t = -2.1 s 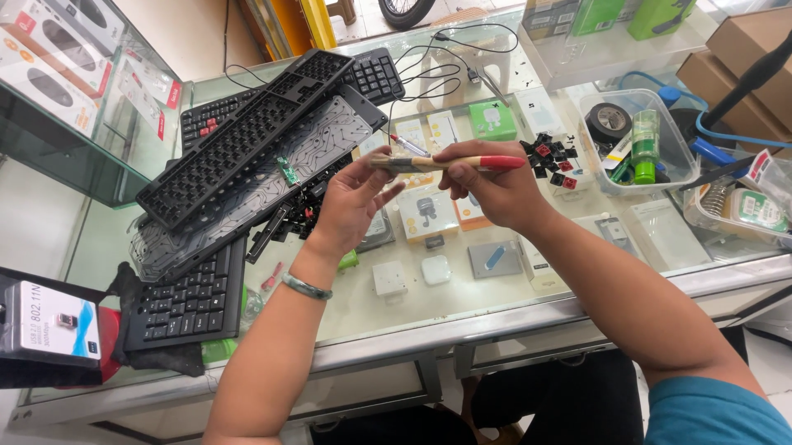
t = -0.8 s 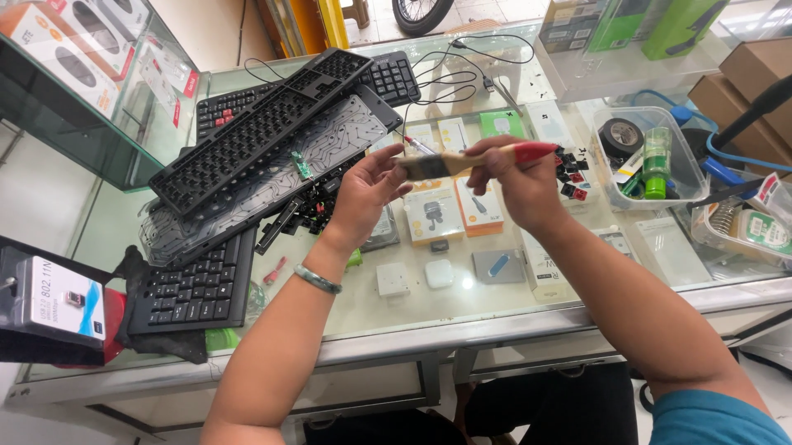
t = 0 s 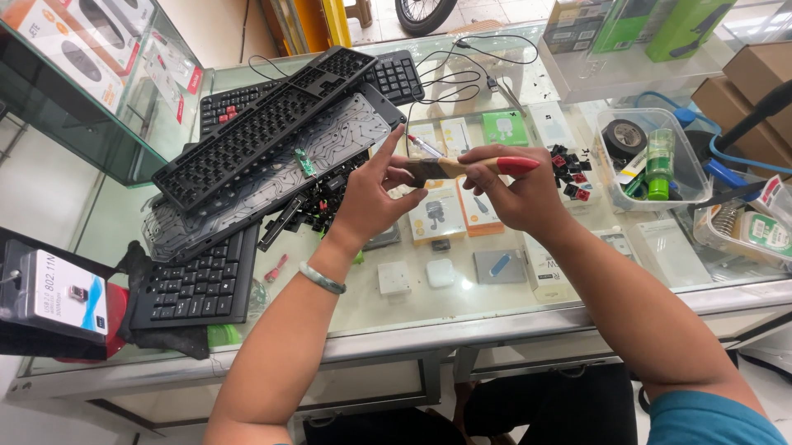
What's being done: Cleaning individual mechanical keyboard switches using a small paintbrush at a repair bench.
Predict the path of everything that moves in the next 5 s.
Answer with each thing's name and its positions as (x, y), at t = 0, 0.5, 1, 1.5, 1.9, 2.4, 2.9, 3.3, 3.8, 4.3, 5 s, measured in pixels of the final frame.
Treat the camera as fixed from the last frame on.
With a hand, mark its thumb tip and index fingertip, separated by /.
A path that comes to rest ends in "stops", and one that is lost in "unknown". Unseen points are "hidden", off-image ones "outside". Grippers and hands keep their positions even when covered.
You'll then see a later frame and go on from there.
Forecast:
paintbrush with red-tipped wooden handle: (468, 167) (465, 165) (457, 175) (472, 164) (457, 178) (511, 121) (524, 122) (479, 151) (456, 158) (454, 171) (461, 173)
small black keycap: (416, 182) (414, 183) (413, 183) (414, 186) (412, 187) (485, 172) hidden hidden hidden hidden hidden
left hand: (423, 194)/(400, 126) (424, 196)/(405, 140) (419, 195)/(407, 137) (417, 199)/(407, 138) (415, 193)/(414, 146) (368, 170)/(387, 143) (371, 181)/(378, 160) (373, 175)/(378, 166) (386, 155)/(399, 150) (396, 160)/(392, 143) (398, 160)/(388, 139)
right hand: (471, 168)/(463, 164) (462, 171)/(454, 160) (458, 177)/(452, 168) (468, 169)/(464, 160) (455, 177)/(453, 172) (500, 150)/(487, 141) (520, 166)/(515, 157) (481, 151)/(465, 129) (467, 153)/(455, 150) (458, 172)/(444, 166) (459, 173)/(450, 170)

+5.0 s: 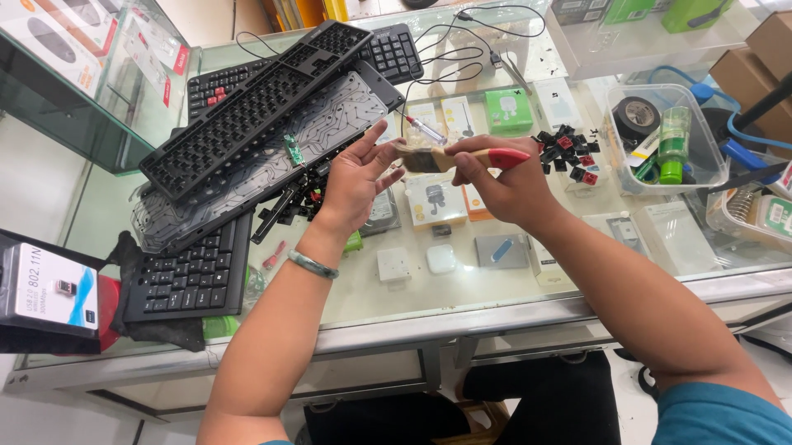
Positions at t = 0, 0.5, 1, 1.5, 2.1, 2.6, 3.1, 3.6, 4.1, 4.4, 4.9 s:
paintbrush with red-tipped wooden handle: (460, 158) (467, 151) (464, 146) (466, 157) (387, 250) (393, 197) (426, 214) (421, 171) (410, 173) (415, 164) (525, 105)
small black keycap: (401, 153) (400, 147) (398, 148) (406, 157) hidden hidden hidden hidden hidden hidden (439, 139)
left hand: (395, 144)/(384, 121) (395, 144)/(384, 121) (394, 141)/(386, 121) (403, 148)/(394, 125) (342, 131)/(364, 118) (352, 157)/(347, 169) (370, 215)/(369, 212) (409, 439)/(423, 437) outside/(377, 443) outside/(367, 434) (442, 147)/(435, 108)
right hand: (459, 158)/(449, 155) (468, 154)/(453, 142) (470, 142)/(451, 138) (464, 155)/(452, 152) (394, 299)/(391, 276) (394, 239)/(388, 219) (405, 217)/(402, 203) (417, 214)/(406, 190) (405, 214)/(400, 195) (412, 203)/(406, 188) (514, 102)/(517, 89)

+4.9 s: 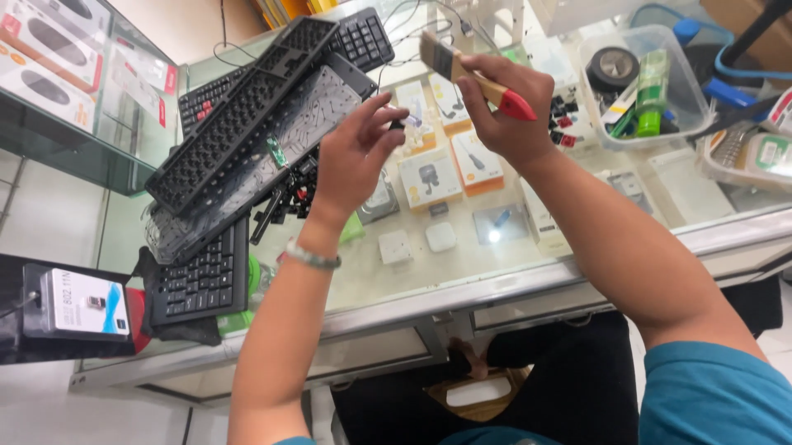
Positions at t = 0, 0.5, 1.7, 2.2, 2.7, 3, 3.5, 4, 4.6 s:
paintbrush with red-tipped wooden handle: (475, 79) (479, 93) (441, 117) (443, 128) (465, 81) (538, 40) (485, 62) (458, 83) (437, 103)
small black keycap: (397, 125) (408, 123) (393, 114) (390, 111) (426, 131) hidden hidden hidden hidden
left hand: (401, 133)/(388, 96) (410, 137)/(392, 91) (383, 113)/(388, 106) (385, 115)/(384, 104) (431, 149)/(411, 95) (296, 126)/(309, 113) (358, 135)/(359, 125) (346, 136)/(359, 123) (367, 114)/(359, 91)
right hand: (463, 78)/(465, 64) (473, 76)/(462, 89) (426, 119)/(427, 107) (422, 125)/(415, 117) (427, 137)/(437, 112) (537, 91)/(528, 82) (452, 89)/(462, 78) (437, 104)/(438, 83) (434, 106)/(421, 88)

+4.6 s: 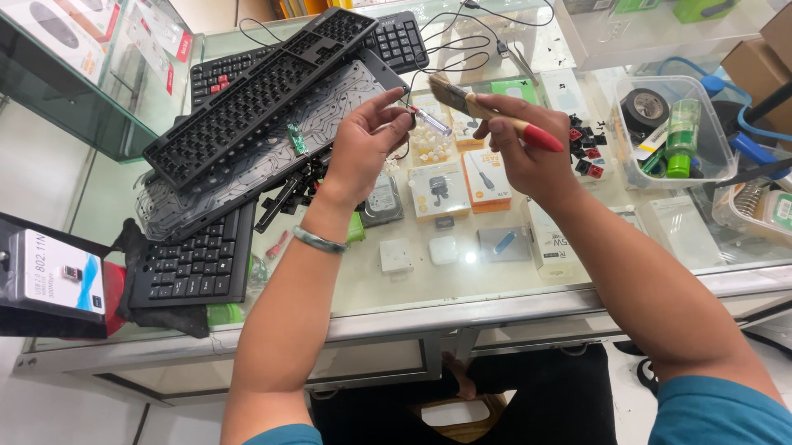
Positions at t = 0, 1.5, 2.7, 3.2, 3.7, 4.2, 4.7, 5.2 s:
paintbrush with red-tipped wooden handle: (494, 116) (428, 128) (505, 152) (490, 153) (495, 145) (496, 153) (495, 152) (504, 161)
small black keycap: (411, 121) hidden (420, 122) (420, 126) (424, 126) (430, 128) stops
left hand: (410, 117)/(402, 92) (314, 95)/(307, 63) (417, 125)/(410, 104) (426, 126)/(411, 101) (426, 123)/(411, 101) (430, 130)/(416, 106) (431, 128)/(422, 105) (430, 128)/(422, 106)
right hand: (493, 119)/(477, 99) (432, 161)/(429, 162) (504, 156)/(489, 144) (484, 170)/(474, 151) (498, 148)/(480, 134) (500, 148)/(483, 149) (500, 154)/(481, 140) (503, 154)/(487, 155)

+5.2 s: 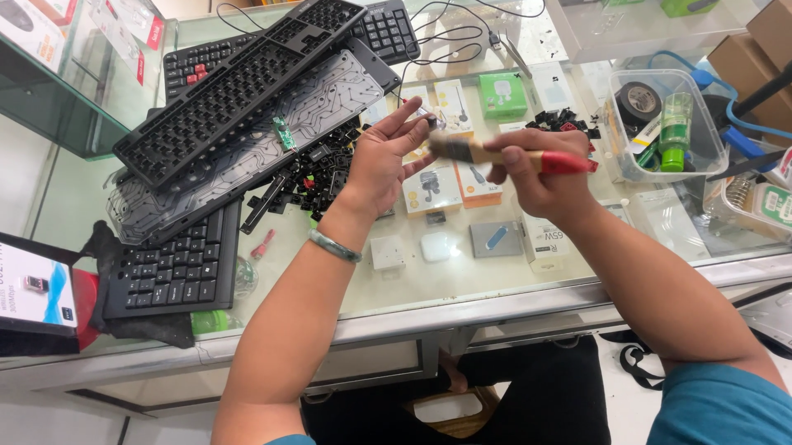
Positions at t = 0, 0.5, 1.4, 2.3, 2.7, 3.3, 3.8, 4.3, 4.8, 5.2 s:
paintbrush with red-tipped wooden handle: (507, 156) (528, 126) (500, 145) (532, 132) (532, 126) (526, 143) (520, 145) (533, 144) (494, 136) (570, 98)
small black keycap: (431, 122) (424, 118) (419, 119) (433, 124) (434, 124) (432, 127) (434, 126) (433, 127) (458, 153) hidden
left hand: (427, 123)/(417, 100) (418, 116)/(409, 97) (418, 114)/(420, 113) (436, 128)/(430, 115) (434, 129)/(431, 115) (432, 134)/(426, 117) (433, 133)/(427, 116) (436, 134)/(429, 118) (464, 163)/(470, 119) (328, 106)/(333, 94)
right hand: (508, 149)/(490, 149) (541, 128)/(510, 113) (510, 151)/(485, 134) (547, 118)/(513, 121) (544, 126)/(512, 116) (533, 130)/(507, 137) (515, 138)/(497, 141) (535, 129)/(514, 139) (459, 166)/(465, 144) (524, 124)/(545, 105)

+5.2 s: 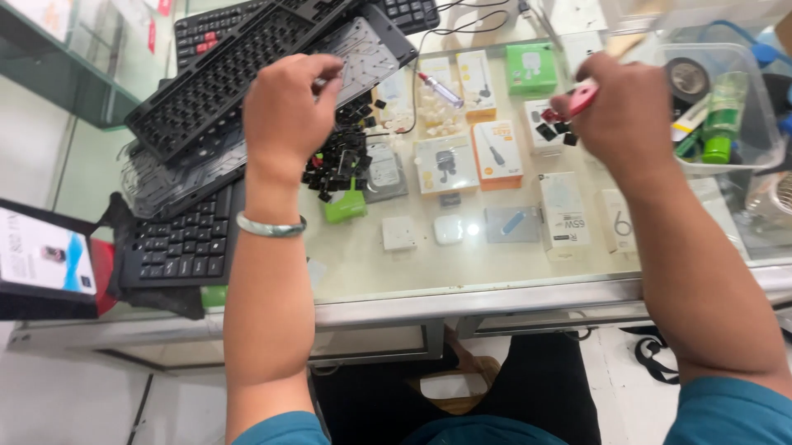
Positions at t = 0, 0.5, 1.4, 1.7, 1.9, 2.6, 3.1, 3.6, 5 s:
paintbrush with red-tipped wooden handle: (606, 74) (634, 63) (536, 106) (532, 116) (520, 118) (482, 136) (475, 146) (484, 164) (491, 163)
wide black keycap: hidden hidden (405, 102) (420, 103) (424, 105) (422, 114) (422, 120) (417, 114) (437, 128)
left hand: (337, 79)/(343, 66) (358, 173)/(332, 144) (424, 103)/(412, 123) (414, 98)/(439, 104) (420, 98)/(441, 97) (417, 95)/(430, 80) (408, 90)/(432, 96) (397, 87)/(420, 98) (397, 88)/(440, 95)
right hand: (551, 103)/(577, 81) (575, 77)/(611, 76) (535, 110)/(527, 97) (532, 123)/(535, 104) (516, 127)/(514, 106) (482, 153)/(478, 137) (477, 160)/(468, 153) (480, 166)/(473, 168) (489, 165)/(482, 165)

